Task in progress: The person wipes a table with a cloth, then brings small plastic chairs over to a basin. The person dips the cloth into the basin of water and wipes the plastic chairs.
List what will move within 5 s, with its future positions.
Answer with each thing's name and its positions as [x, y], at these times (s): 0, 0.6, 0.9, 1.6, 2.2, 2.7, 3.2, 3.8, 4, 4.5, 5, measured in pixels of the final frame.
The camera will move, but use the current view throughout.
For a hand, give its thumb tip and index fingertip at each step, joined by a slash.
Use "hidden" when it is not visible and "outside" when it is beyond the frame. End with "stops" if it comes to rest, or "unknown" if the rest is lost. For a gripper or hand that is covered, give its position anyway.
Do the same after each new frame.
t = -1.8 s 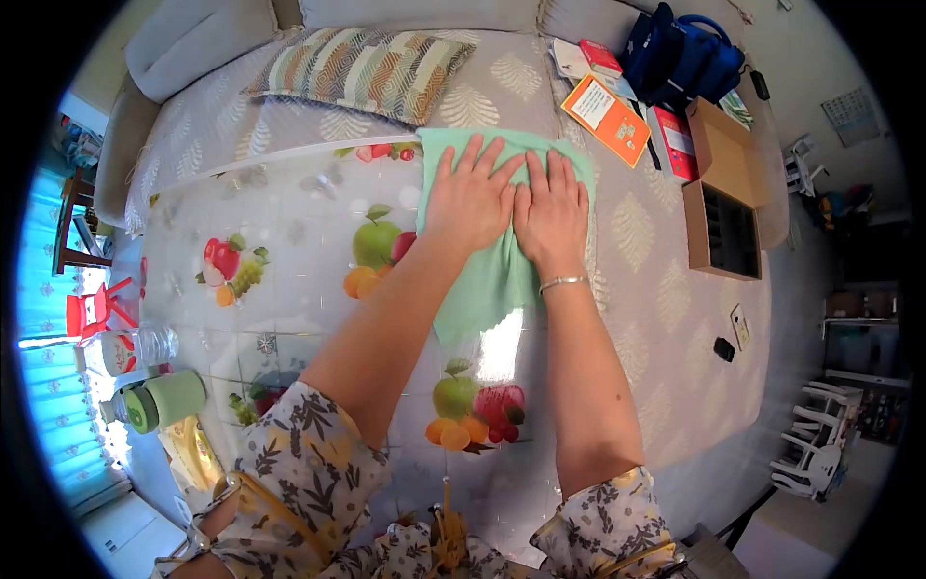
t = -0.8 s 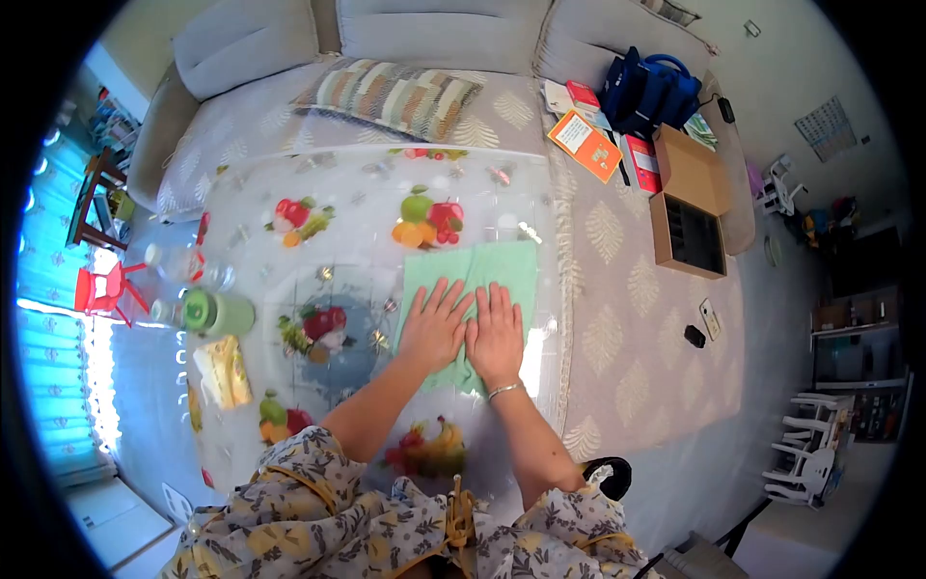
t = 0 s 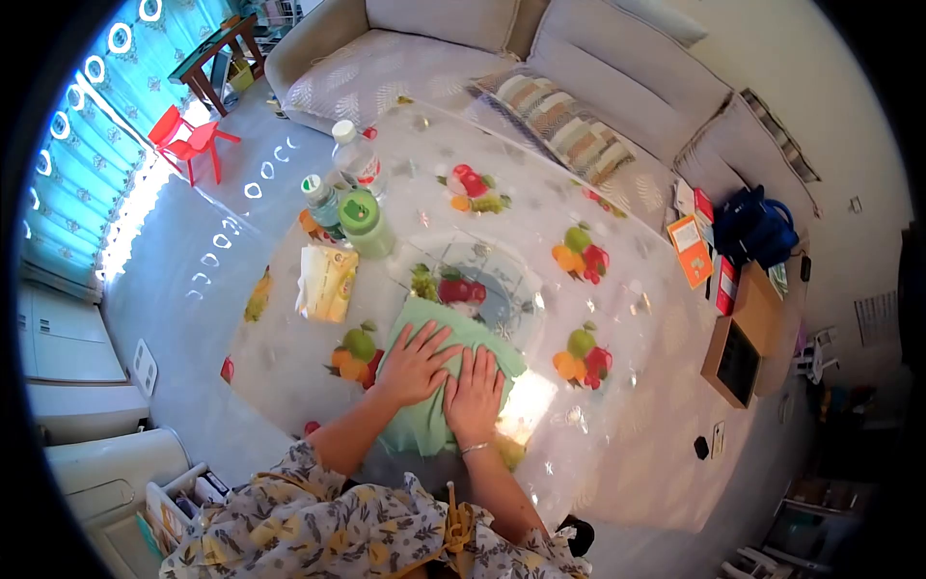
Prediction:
light green cloth: [446, 369] [461, 212] [473, 180] [616, 251] [629, 324] [558, 477] [486, 488] [292, 379] [276, 362] [254, 340] [254, 335]
left hand: [445, 371]/[456, 346] [461, 190]/[463, 169] [471, 156]/[469, 138] unknown
right hand: [451, 379]/[469, 352] [471, 194]/[476, 173] [481, 159]/[483, 142] [634, 236]/[641, 221] [639, 348]/[654, 331] [558, 500]/[582, 484] [475, 512]/[500, 497] [289, 414]/[300, 387] [268, 391]/[279, 365] [251, 340]/[260, 311] [244, 353]/[246, 324]

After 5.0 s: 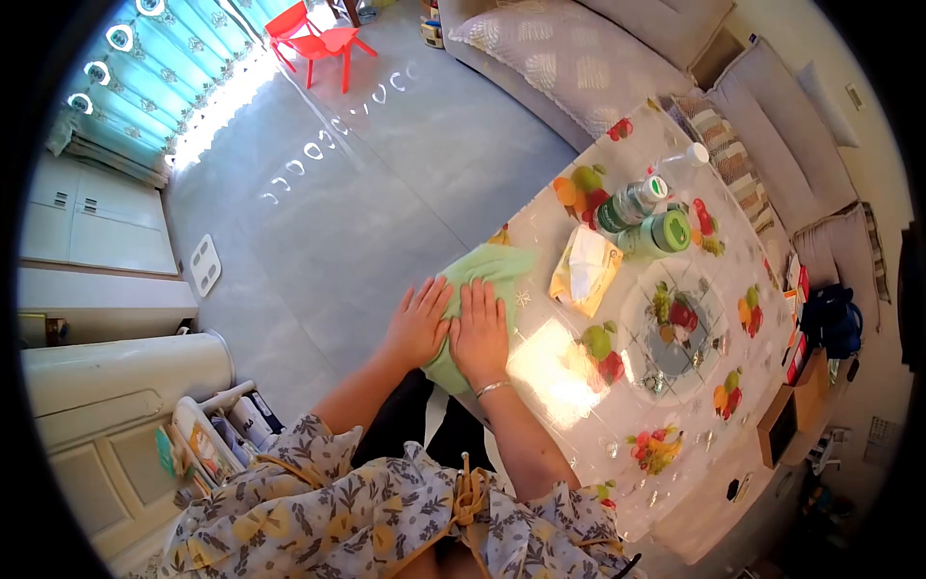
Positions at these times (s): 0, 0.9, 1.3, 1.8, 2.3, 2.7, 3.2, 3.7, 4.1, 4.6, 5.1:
light green cloth: [475, 301] [434, 288] [384, 116] [315, 33] [315, 31] [328, 30] outside outside outside [284, 69] [213, 193]
small red plastic chair: [330, 48] [330, 48] [330, 48] [330, 48] [330, 48] [321, 47] [328, 19] [334, 0] [325, 17] [289, 80] [273, 118]
left hand: [446, 320]/[447, 287] [318, 146]/[333, 141] [283, 84]/[289, 91] [237, 114]/[240, 129] [291, 27]/[289, 44] [303, 38]/[303, 41] outside/[292, 1] outside outside [217, 23]/[226, 25] [192, 50]/[206, 52]
right hand: [456, 319]/[468, 286] [442, 250]/[450, 263] [397, 103]/[396, 114] [332, 18]/[330, 23] [327, 18]/[324, 22] [341, 20]/[338, 23] outside/[331, 1] [314, 4]/outside outside [281, 64]/[285, 56] [214, 194]/[210, 195]

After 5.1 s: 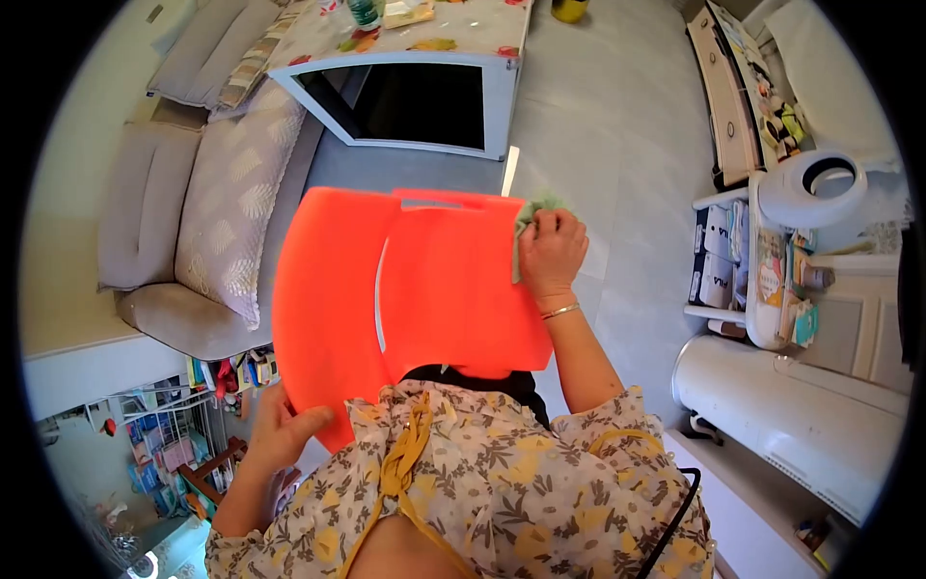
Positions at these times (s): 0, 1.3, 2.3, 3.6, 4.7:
light green cloth: [532, 224] [318, 222] [286, 416] hidden [631, 521]
small red plastic chair: [412, 297] [449, 289] [316, 384] [387, 536] [585, 477]
small red plastic chair: [328, 536] [328, 536] [328, 536] [328, 534] [299, 444]
left hand: [328, 411]/[330, 385] [357, 394]/[362, 366] [319, 454]/[318, 440] [330, 540]/[326, 542] [274, 479]/[265, 459]
right hand: [533, 228]/[537, 220] [318, 243]/[312, 221] [287, 434]/[283, 419] [415, 578]/[428, 573] [611, 517]/[624, 507]

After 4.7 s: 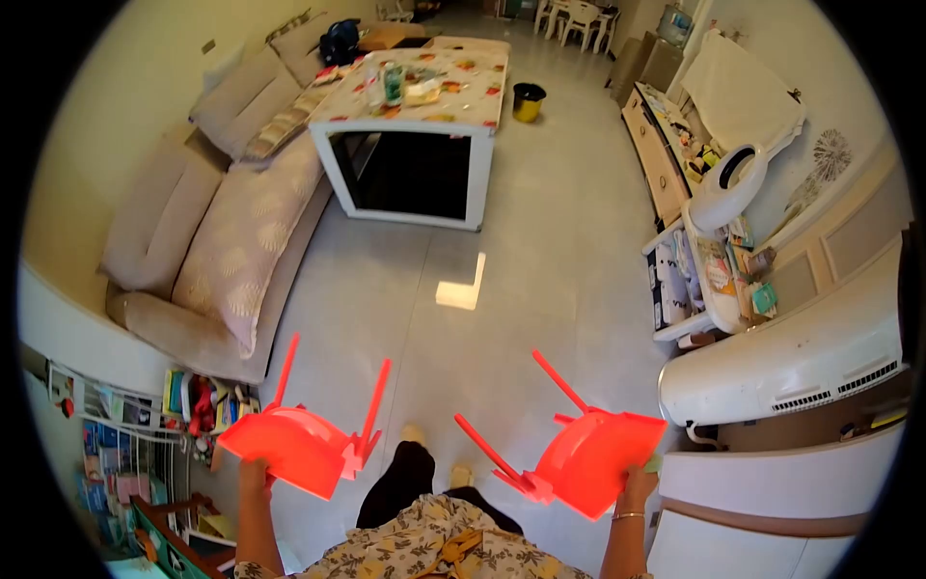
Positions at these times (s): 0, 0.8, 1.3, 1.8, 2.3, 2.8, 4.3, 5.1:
light green cloth: [651, 465] [719, 365] [706, 224] [689, 145] hidden hidden [586, 5] outside
small red plastic chair: [590, 456] [675, 340] [671, 213] [662, 143] [640, 86] [638, 64] [573, 10] outside
small red plastic chair: [294, 441] [591, 124] [604, 52] [601, 30] [578, 17] [576, 9] outside outside
left hand: [265, 460]/[258, 441] [557, 150]/[558, 147] [585, 68]/[585, 67] [588, 31]/[588, 31] [570, 15]/[568, 15] [572, 3]/[570, 3] outside outside
right hand: [630, 466]/[638, 454] [706, 340]/[707, 346] [693, 209]/[695, 214] [681, 140]/[683, 145] [645, 78]/[647, 81] [639, 57]/[640, 59] [575, 6]/[576, 8] outside

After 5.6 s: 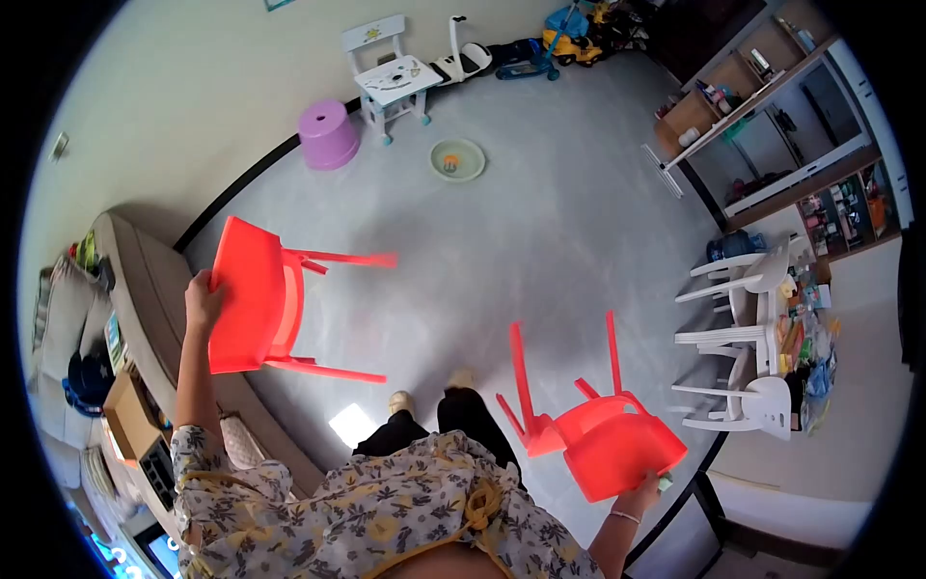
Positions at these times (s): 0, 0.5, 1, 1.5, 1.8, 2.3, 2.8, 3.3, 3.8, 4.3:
light green cloth: [663, 482] [656, 293] [653, 207] [618, 164] [593, 174] [577, 187] [531, 176] [481, 167] [465, 167] [457, 162]
small red plastic chair: [608, 441] [608, 305] [613, 222] [598, 178] [584, 170] [571, 179] [572, 187] stops
small red plastic chair: [258, 298] [306, 204] [388, 139] [519, 96] [536, 120] [531, 145] stops
purple plastic stool: [328, 135] [328, 135] [328, 135] [328, 135] [328, 135] [328, 135] [328, 135] [322, 154] [357, 226] [415, 239]
left hand: [218, 286]/[216, 278] [289, 159]/[291, 152] [398, 73]/[404, 69] [525, 51]/[532, 47] [549, 97]/[554, 93] [547, 125]/[550, 120] [347, 130]/[334, 114] [316, 164]/[318, 142] [372, 252]/[360, 245] [385, 260]/[376, 266]
right hand: [647, 469]/[659, 460] [642, 283]/[646, 286] [638, 204]/[650, 209] [615, 168]/[620, 164] [595, 179]/[598, 169] [578, 190]/[580, 183] [533, 196]/[547, 194] [482, 163]/[488, 167] [467, 162]/[469, 168] [458, 155]/[459, 160]

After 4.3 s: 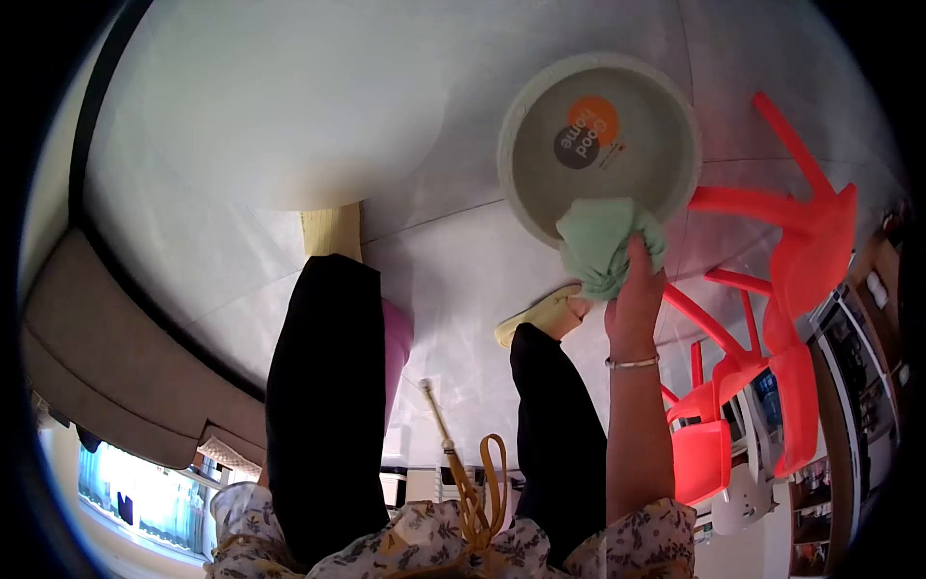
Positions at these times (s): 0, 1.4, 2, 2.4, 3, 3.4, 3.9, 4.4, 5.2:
light green cloth: [608, 246] [661, 259] hidden hidden hidden hidden [752, 447] outside [789, 482]
purple plastic stool: [394, 347] [455, 363] stops
left hand: [328, 425]/[315, 408] [747, 344]/[694, 242] [653, 160]/[667, 164] [634, 151]/[640, 152] [694, 201]/[681, 209] [695, 218]/[687, 223] [780, 467]/[796, 431] unknown
right hand: [633, 232]/[624, 220] [678, 265]/[691, 238] [688, 231]/[682, 205] [675, 200]/[660, 176] [660, 198]/[651, 180] [681, 217]/[651, 200] [773, 451]/[795, 426] [758, 578]/[767, 568] [769, 482]/[785, 480]

